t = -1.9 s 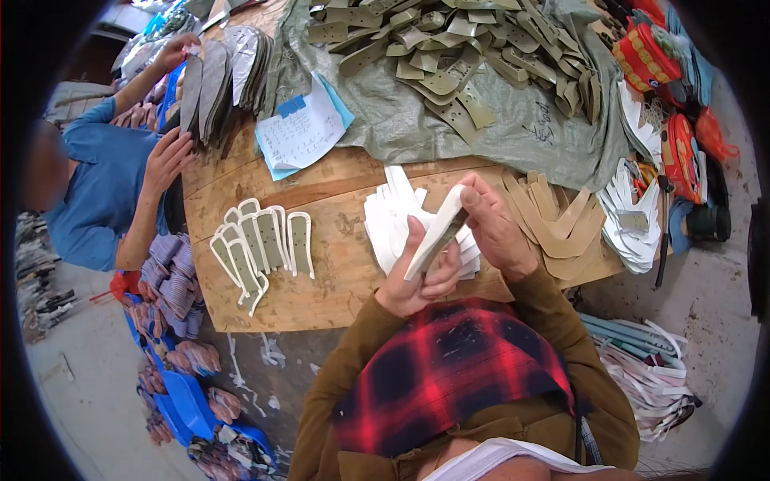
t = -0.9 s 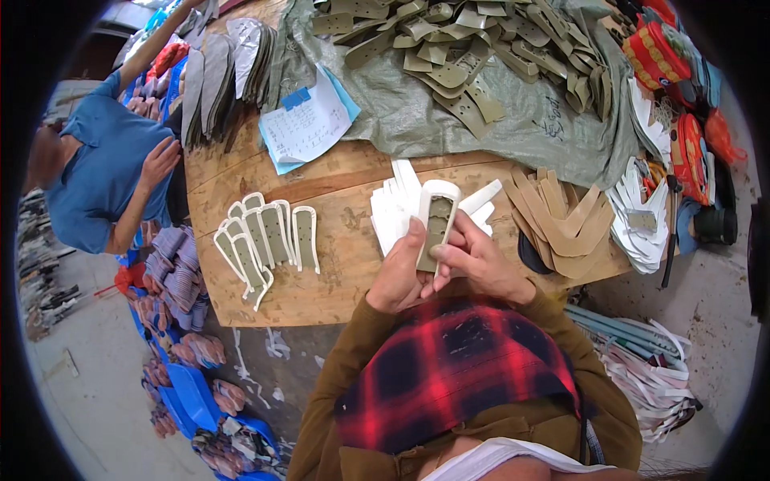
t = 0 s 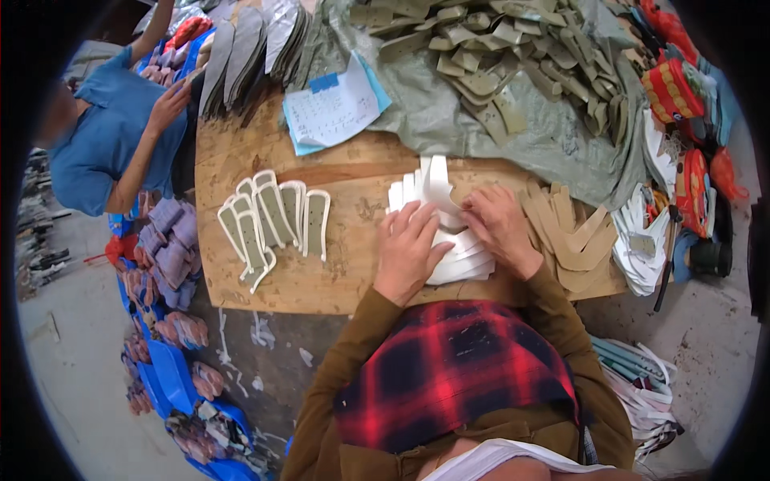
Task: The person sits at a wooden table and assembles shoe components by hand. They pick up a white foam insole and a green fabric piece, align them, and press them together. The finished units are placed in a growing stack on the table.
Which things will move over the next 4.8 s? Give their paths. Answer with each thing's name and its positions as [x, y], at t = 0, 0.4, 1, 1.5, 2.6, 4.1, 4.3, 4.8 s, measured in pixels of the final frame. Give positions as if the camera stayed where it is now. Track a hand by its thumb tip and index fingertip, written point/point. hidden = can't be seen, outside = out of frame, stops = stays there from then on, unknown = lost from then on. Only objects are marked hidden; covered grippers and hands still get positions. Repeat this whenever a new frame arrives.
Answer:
white U-shaped foam strip: [446, 210] [432, 207] [424, 227] [405, 219] [441, 203] [520, 188] [520, 188] [488, 198]
olive green perforated fabric piece: hidden hidden [502, 87] [568, 119] [484, 190] [466, 227] [468, 219] [459, 236]
left hand: [448, 246]/[438, 218] [452, 230]/[454, 219] [420, 217]/[441, 215] [414, 197]/[432, 185] [430, 194]/[457, 178] [440, 236]/[447, 215] [448, 232]/[456, 209] [454, 208]/[457, 215]
right hand: [467, 214]/[471, 203] [466, 226]/[465, 219] [492, 97]/[509, 85] [571, 106]/[559, 99] [481, 209]/[472, 176] [478, 239]/[482, 224] [480, 233]/[485, 216] [462, 262]/[451, 220]

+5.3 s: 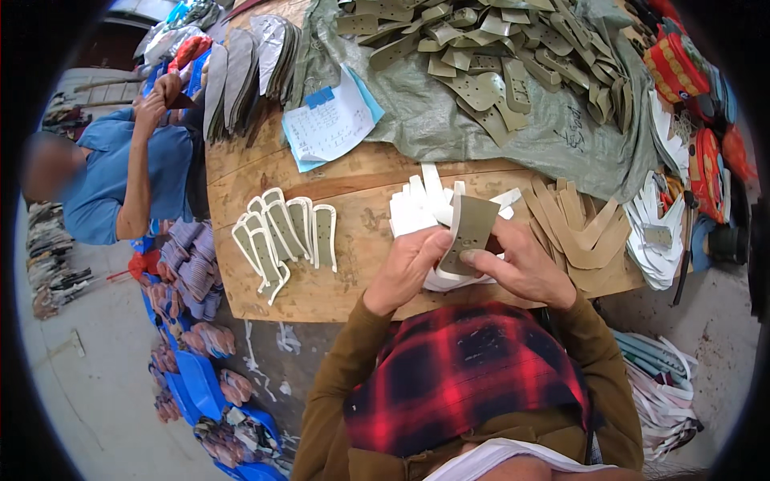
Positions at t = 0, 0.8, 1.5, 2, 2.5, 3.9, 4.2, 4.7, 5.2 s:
white U-shaped foam strip: [450, 247] [457, 226] [463, 227] [458, 224] [461, 246] [493, 283] [490, 269] [486, 238] [483, 201]
olive green perforated fabric piece: [468, 234] [449, 259] [470, 238] [465, 211] [463, 248] [493, 284] [490, 270] [487, 238] [482, 203]
left hand: [445, 235]/[456, 242] [446, 248]/[437, 246] [451, 236]/[443, 232] [446, 225]/[439, 220] [475, 262]/[480, 246] [473, 278]/[468, 275] [467, 264]/[464, 266] [467, 237]/[473, 250] [453, 210]/[469, 212]
right hand: [472, 258]/[462, 229] [472, 222]/[457, 216] [481, 227]/[467, 218] [532, 207]/[509, 188] [479, 213]/[473, 227] [488, 264]/[483, 252] [489, 244]/[487, 240] [499, 195]/[497, 210] [466, 213]/[458, 182]

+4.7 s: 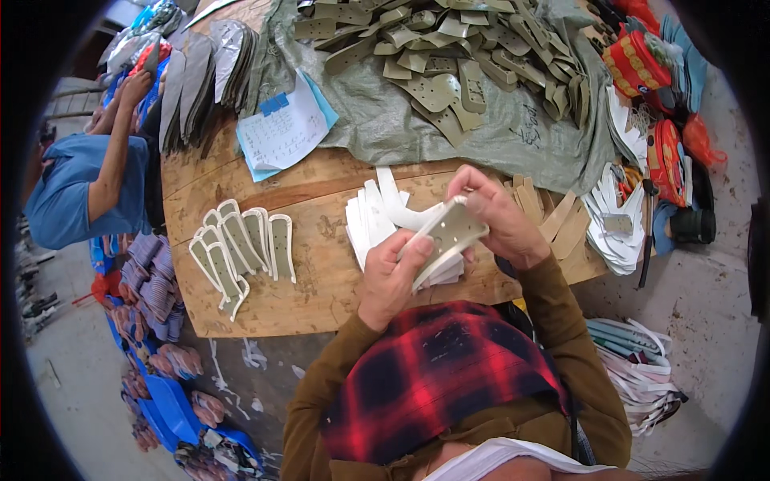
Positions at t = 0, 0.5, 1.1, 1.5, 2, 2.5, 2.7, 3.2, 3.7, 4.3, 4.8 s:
white U-shaped foam strip: [445, 238] [441, 202] [430, 237] [422, 235] [221, 218] [191, 196] stops
olive green perforated fabric piece: [446, 238] [439, 203] [430, 242] [424, 239] [223, 218] [191, 198] stops
white U-shaped foam strip: [407, 216] [407, 216] [407, 216] [407, 216] [407, 221] [417, 177] [387, 202] [361, 229] [395, 227] stops
olive green perforated fabric piece: [430, 93] [430, 93] [430, 93] [430, 93] [430, 93] [430, 93] [430, 93] [448, 95] [504, 159] [438, 212] [444, 218]
left hand: [426, 238]/[433, 251] [411, 212]/[428, 214] [430, 251]/[450, 257] [420, 245]/[445, 252] [251, 249]/[206, 231] [397, 213]/[406, 202] [406, 212]/[413, 212] [349, 217]/[371, 193] [373, 207]/[405, 188] [386, 214]/[414, 192] [389, 218]/[420, 195]
right hand: [459, 195]/[456, 209] [425, 214]/[415, 184] [419, 226]/[427, 217] [435, 208]/[424, 212] [422, 230]/[424, 209] [422, 219]/[426, 204] [421, 202]/[419, 193] [434, 104]/[449, 82] [501, 165]/[497, 146] [438, 225]/[433, 195] [437, 233]/[435, 206]

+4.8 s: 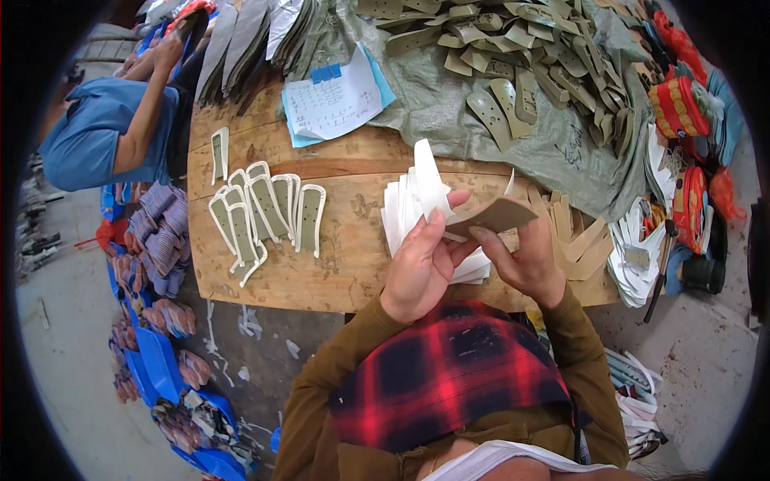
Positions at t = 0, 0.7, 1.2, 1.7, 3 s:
white U-shaped foam strip: [443, 218] [468, 224] [473, 223] [446, 227] [455, 227]
olive green perforated fabric piece: [491, 219] [478, 241] [476, 236] [470, 241] [449, 260]
left hand: [433, 209]/[466, 192] [436, 233]/[440, 223] [443, 247]/[460, 227] [451, 227]/[452, 224] [446, 253]/[437, 244]
right hand: [479, 232]/[484, 206] [481, 259]/[480, 241] [475, 254]/[478, 238] [460, 269]/[453, 229] [474, 218]/[458, 215]

